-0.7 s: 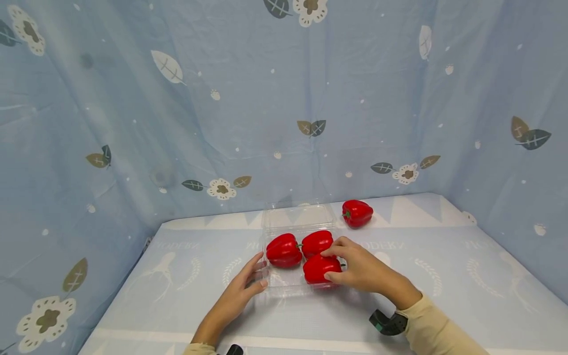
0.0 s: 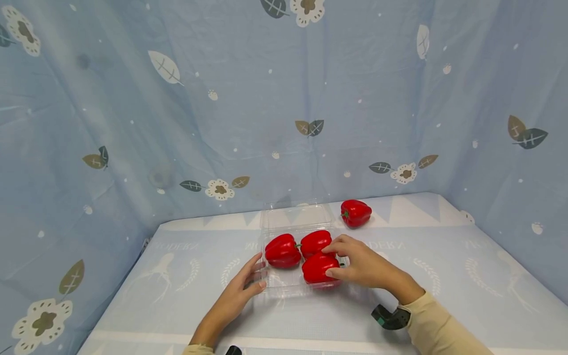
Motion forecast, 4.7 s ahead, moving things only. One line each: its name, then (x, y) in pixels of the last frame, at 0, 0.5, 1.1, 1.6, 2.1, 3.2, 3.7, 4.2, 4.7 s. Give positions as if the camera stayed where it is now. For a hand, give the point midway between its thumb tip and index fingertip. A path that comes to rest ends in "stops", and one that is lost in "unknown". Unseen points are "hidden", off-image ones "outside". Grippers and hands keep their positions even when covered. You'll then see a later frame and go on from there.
right hand: (322, 265) (328, 253) (339, 239) (359, 221) (369, 213) (356, 210) (362, 211) stops

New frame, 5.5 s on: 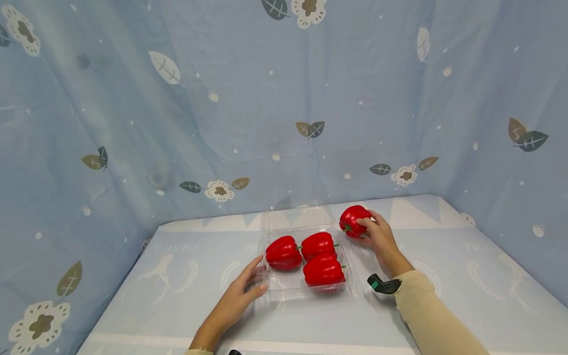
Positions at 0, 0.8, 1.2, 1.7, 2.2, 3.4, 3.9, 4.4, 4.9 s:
red bell pepper: (356, 221) (352, 220) (355, 217) (353, 215) (346, 214) (324, 219) (317, 224) (307, 233) (298, 242)
right hand: (361, 215) (357, 214) (360, 211) (358, 208) (351, 206) (328, 212) (321, 219) (310, 227) (299, 237)

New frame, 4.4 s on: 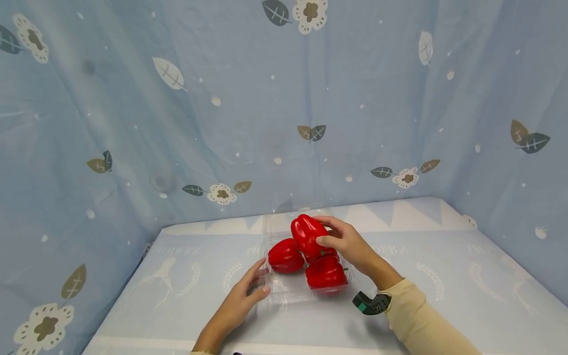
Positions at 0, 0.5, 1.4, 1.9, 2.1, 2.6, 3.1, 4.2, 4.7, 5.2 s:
red bell pepper: (309, 235) (300, 244) (291, 258) (291, 262) (290, 263) (289, 269) (288, 271) (286, 276) stops
right hand: (312, 229) (301, 239) (291, 254) (291, 260) (290, 260) (289, 267) (288, 270) (284, 277) stops

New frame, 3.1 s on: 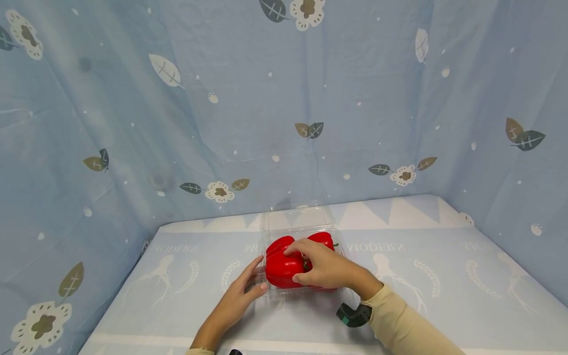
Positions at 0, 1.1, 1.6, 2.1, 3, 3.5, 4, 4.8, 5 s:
right hand: (286, 268) (281, 274) (283, 275) (282, 277) (291, 264) (305, 246) (318, 232) (338, 217) (337, 219)

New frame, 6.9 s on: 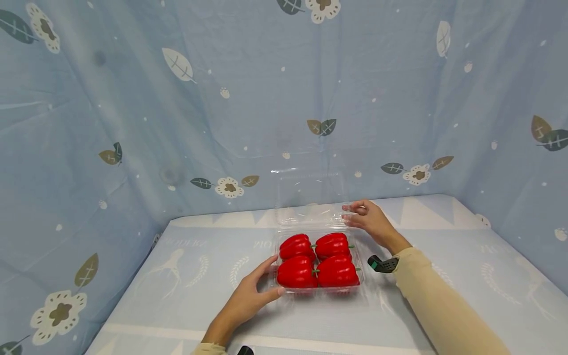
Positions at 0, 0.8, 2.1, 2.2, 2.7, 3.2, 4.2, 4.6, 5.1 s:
right hand: (347, 213) (344, 208) (353, 205) (353, 206) (351, 217) (351, 229) (351, 242) (350, 242) (360, 243)

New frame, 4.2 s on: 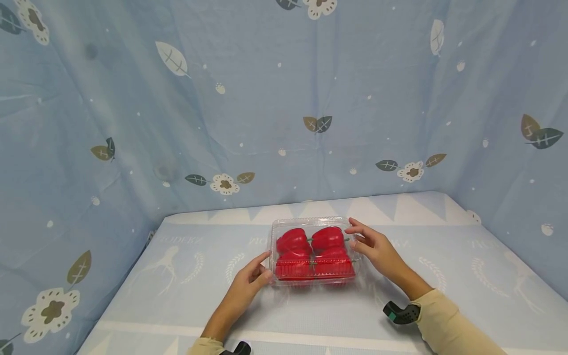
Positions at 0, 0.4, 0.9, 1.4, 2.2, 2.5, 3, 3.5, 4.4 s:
right hand: (346, 238) (346, 238) (355, 239) (359, 254) (359, 260) stops

